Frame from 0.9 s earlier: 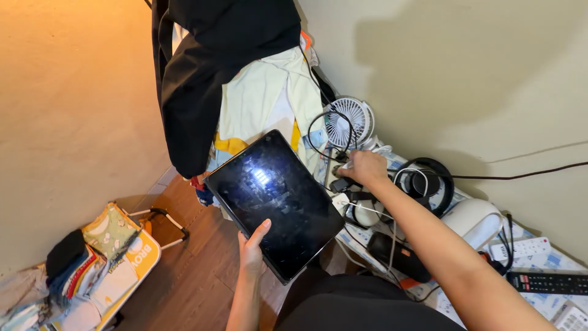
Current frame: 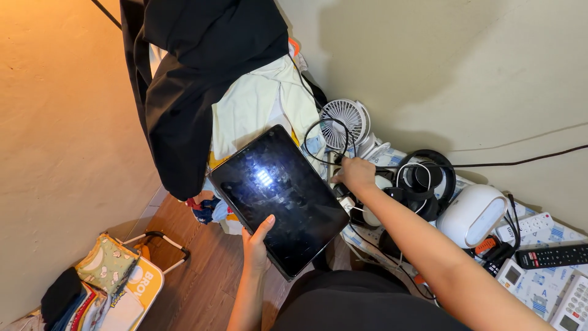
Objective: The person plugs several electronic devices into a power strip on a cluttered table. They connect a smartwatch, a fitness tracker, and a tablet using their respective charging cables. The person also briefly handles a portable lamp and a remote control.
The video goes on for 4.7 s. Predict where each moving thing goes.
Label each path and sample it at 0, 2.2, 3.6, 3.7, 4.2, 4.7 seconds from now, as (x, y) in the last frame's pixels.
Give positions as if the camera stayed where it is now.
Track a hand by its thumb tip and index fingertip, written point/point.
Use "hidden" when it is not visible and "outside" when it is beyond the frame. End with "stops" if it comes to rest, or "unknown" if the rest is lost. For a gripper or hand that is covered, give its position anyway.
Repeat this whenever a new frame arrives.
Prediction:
black tablet: (278, 200) (474, 240) (536, 283) (540, 284) (542, 272) (521, 293)
white charging cable: (397, 257) (397, 257) outside outside outside outside
left hand: (271, 218)/(267, 206) (451, 256)/(463, 244) (510, 298)/(519, 286) (515, 303)/(518, 285) (513, 298)/(514, 272) (511, 297)/(500, 274)

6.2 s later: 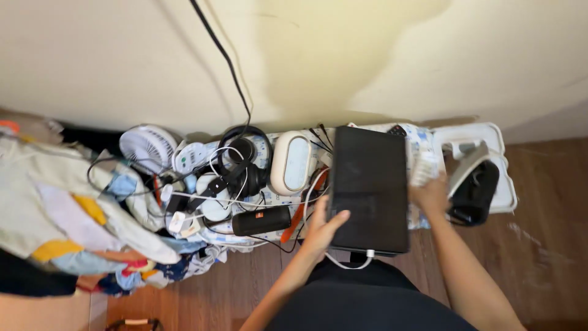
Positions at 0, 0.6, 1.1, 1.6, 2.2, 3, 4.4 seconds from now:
black tablet: (369, 189) (411, 192) (408, 187) stops
white charging cable: (349, 267) (373, 196) (378, 213) (313, 165) stops
white LG air-conditioner remote with red button: (424, 170) (507, 168) (480, 166) (383, 151) (308, 196) (278, 203) hidden
long black TV remote: (396, 132) (396, 132) (396, 132) (396, 132) (396, 132) (370, 143) (274, 203)
white air-conditioner remote with orange buttons: (344, 207) (344, 207) (344, 207) (344, 207) (344, 207) (344, 207) (340, 194)
left hand: (346, 213)/(336, 194) (393, 211)/(384, 195) (382, 209)/(364, 186) (374, 199)/(370, 183) (294, 197)/(293, 195) (257, 210)/(264, 211) (282, 200)/(284, 191)
right hand: (408, 186)/(443, 170) (488, 184)/(521, 161) (468, 184)/(492, 155) (398, 173)/(391, 141) (331, 190)/(319, 168) (347, 174)/(339, 163) (324, 225)/(316, 208)

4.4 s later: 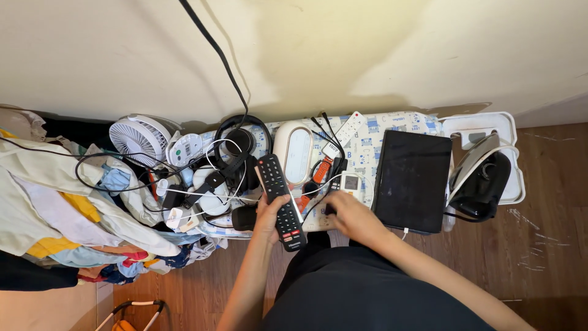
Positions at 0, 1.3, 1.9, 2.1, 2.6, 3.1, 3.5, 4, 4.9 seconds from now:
white LG air-conditioner remote with red button: hidden hidden (296, 214) (297, 217) (303, 219) (306, 220) hidden hidden (336, 143)
long black TV remote: (280, 202) (286, 206) (283, 209) (283, 209) (289, 209) (293, 208) (292, 207) (287, 214) (345, 151)
white air-conditioner remote with orange buttons: (348, 191) (370, 137) (373, 142) stops
slim white remote: (344, 134) (344, 134) (344, 124) (350, 122) (357, 122) stops
small black remote: (334, 182) (334, 182) (334, 182) (334, 182) (334, 182) (336, 190) (373, 156) (337, 139) (335, 122)
left hand: (288, 197)/(289, 187) (293, 202)/(297, 190) (290, 203)/(293, 192) (291, 203)/(293, 192) (297, 203)/(301, 193) (302, 203)/(304, 191) (302, 203)/(303, 190) (296, 209)/(297, 197) (343, 147)/(340, 142)
right hand: (332, 223)/(324, 206) (352, 144)/(373, 131) (333, 144)/(350, 121) (337, 142)/(352, 124) (351, 185)/(354, 184) (330, 194)/(343, 190) (361, 162)/(380, 159) (333, 144)/(344, 143) (334, 175)/(360, 149)

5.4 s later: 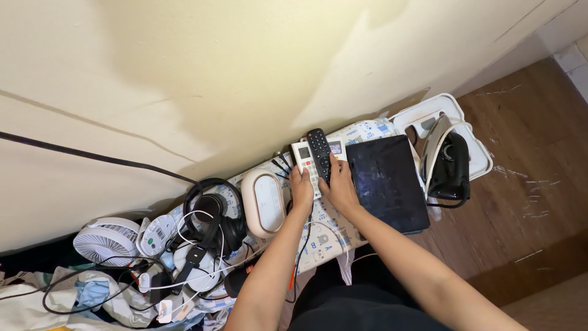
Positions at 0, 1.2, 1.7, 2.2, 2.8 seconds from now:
left hand: (304, 168)/(305, 163) (360, 231)/(355, 210) (368, 242)/(360, 213) stops
right hand: (320, 180)/(333, 153) (398, 201)/(396, 193) (396, 165)/(408, 150) (399, 161)/(412, 141) (401, 161)/(409, 142)

